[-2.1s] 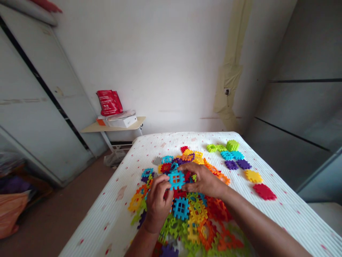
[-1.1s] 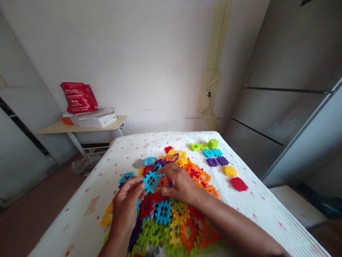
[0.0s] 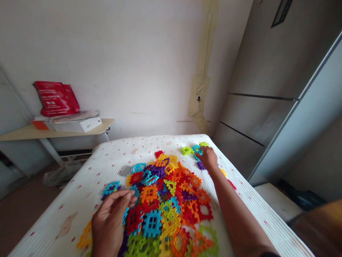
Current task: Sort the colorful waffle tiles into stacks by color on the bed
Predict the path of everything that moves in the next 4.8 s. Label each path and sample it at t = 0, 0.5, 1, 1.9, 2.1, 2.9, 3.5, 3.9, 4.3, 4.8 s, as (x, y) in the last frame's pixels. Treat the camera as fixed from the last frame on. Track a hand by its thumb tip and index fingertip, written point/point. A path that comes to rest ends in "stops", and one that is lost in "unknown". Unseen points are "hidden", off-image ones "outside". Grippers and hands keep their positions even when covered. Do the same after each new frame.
solid blue tile: (134, 191) (134, 191) (134, 191) (134, 191) (134, 191) (133, 196) (129, 190) (136, 192) (141, 193) (143, 192)
left hand: (129, 194)/(126, 191) (130, 194)/(128, 192) (130, 194)/(127, 192) (125, 199)/(127, 195) (132, 203)/(133, 191) (131, 205)/(131, 192) (120, 197)/(121, 197) (125, 200)/(129, 204) (131, 201)/(134, 203) (135, 200)/(137, 201)
right hand: (196, 153)/(199, 150) (200, 158)/(203, 156) (200, 158)/(202, 157) (196, 152)/(197, 150) (195, 151)/(196, 149) (194, 151)/(195, 149) (189, 152)/(189, 151) (163, 177)/(161, 168) (146, 208)/(142, 187) (150, 204)/(146, 189)

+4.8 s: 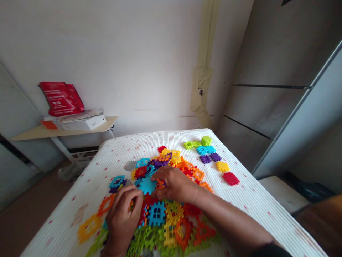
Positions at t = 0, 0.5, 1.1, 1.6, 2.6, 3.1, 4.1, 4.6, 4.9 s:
solid blue tile: (146, 186) (164, 164) (212, 147) (211, 148) (208, 150) stops
blue window tile: hidden (140, 183) (140, 183) (140, 183) (138, 188) (138, 188) (145, 185) (147, 189) (146, 191)
left hand: (139, 193)/(142, 194) (140, 193)/(140, 187) (140, 192)/(141, 187) (140, 191)/(141, 187) (137, 194)/(136, 181) (135, 192)/(137, 181) (135, 194)/(141, 192) (133, 189)/(135, 183) (136, 188)/(136, 184)
right hand: (154, 197)/(149, 183) (170, 168)/(169, 159) (213, 150)/(215, 149) (211, 151)/(214, 150) (207, 142)/(210, 140) (206, 139)/(207, 138) (151, 197)/(147, 177) (155, 198)/(144, 179) (155, 199)/(143, 181)

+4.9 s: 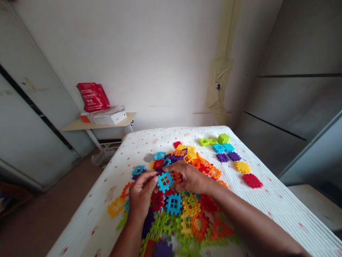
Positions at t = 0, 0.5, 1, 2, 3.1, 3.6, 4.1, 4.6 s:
blue window tile: (165, 181) (161, 175) (162, 174) (219, 146) stops
blue open-frame tile: (170, 166) (170, 166) (170, 166) (170, 166) (170, 166) (170, 166) (171, 166) (164, 163)
left hand: (156, 178)/(156, 174) (155, 178)/(152, 177) (155, 177)/(151, 177) (152, 175)/(149, 173) (152, 176)/(150, 174) (158, 174)/(160, 172) (162, 170)/(165, 169) (160, 167)/(159, 161)
right hand: (173, 189)/(163, 172) (168, 184)/(164, 170) (167, 185)/(164, 172) (221, 149)/(221, 147) (220, 150)/(221, 148) (218, 146)/(219, 142) (220, 139)/(220, 137) (211, 141)/(209, 138)

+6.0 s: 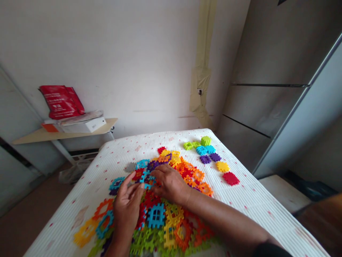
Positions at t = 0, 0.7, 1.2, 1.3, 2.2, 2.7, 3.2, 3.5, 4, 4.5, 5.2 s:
blue open-frame tile: (148, 179) (191, 152) (191, 153) (191, 153) hidden hidden hidden hidden (189, 153) stops
green window tile: hidden hidden hidden hidden hidden hidden hidden (145, 188) (141, 189) (145, 181) (150, 186)
left hand: (143, 184)/(133, 172) (141, 183)/(132, 173) (142, 184)/(132, 172) (142, 183)/(132, 172) (131, 184)/(129, 178) (144, 200)/(145, 192) (140, 201)/(144, 199) (139, 195)/(145, 186) (133, 188)/(138, 179) (140, 186)/(137, 189) (141, 188)/(141, 189)
right hand: (153, 187)/(150, 175) (192, 156)/(194, 156) (192, 156)/(192, 156) (191, 156)/(192, 156) (187, 156)/(187, 155) (182, 166)/(180, 162) (180, 169)/(178, 165) (180, 170)/(177, 167) (179, 170)/(176, 167) (162, 180)/(159, 176) (155, 190)/(153, 184)

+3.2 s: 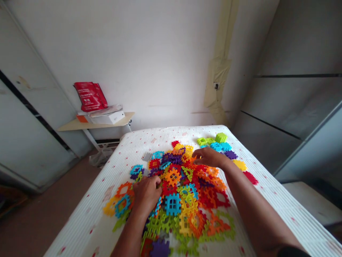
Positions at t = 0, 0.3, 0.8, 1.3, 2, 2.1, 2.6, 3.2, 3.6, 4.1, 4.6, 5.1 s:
green window tile: hidden (161, 176) (158, 176) (162, 170) (167, 174) (167, 175) (167, 173) (162, 168) (162, 167) (181, 151) (210, 138) (208, 139)
left hand: (157, 187)/(160, 185) (156, 182)/(161, 175) (151, 174)/(156, 168) (158, 173)/(155, 176) (159, 176)/(159, 176) (159, 176)/(159, 177) (157, 174)/(158, 171) (155, 171)/(153, 170) (156, 172)/(154, 171) stops
right hand: (195, 162)/(192, 159) (194, 164)/(192, 160) (194, 163)/(191, 160) (178, 170)/(175, 166) (172, 178)/(170, 173) (172, 182)/(168, 172) (173, 181)/(167, 168) (169, 176)/(169, 163) (166, 178)/(167, 165) (184, 155)/(186, 149) (212, 139)/(213, 137) (210, 141)/(212, 139)

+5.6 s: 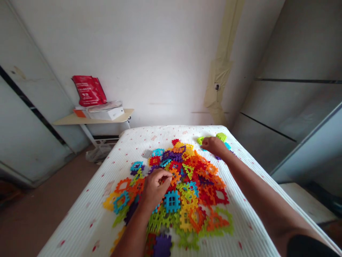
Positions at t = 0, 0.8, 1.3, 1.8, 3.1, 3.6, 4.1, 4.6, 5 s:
green triangle tile: (189, 171) (188, 165) (192, 137) (190, 141) (191, 141) (191, 141) (191, 141) (191, 141) hidden
green triangle tile: (185, 189) (185, 189) (185, 189) (185, 189) (182, 188) (182, 170) (175, 169) (174, 172) (189, 146)
left hand: (169, 177)/(172, 177) (168, 180)/(174, 169) (167, 181)/(173, 169) (167, 180)/(172, 169) (165, 178)/(167, 160) (166, 174)/(170, 168) (172, 177)/(173, 180) (171, 177)/(171, 181) (171, 174)/(171, 174)
right hand: (203, 146)/(204, 146) (189, 169)/(191, 165) (195, 140)/(192, 135) (193, 142)/(189, 140) (182, 197)/(182, 186) (184, 178)/(182, 172) (177, 168)/(180, 165) (176, 174)/(170, 166) (188, 150)/(184, 144)

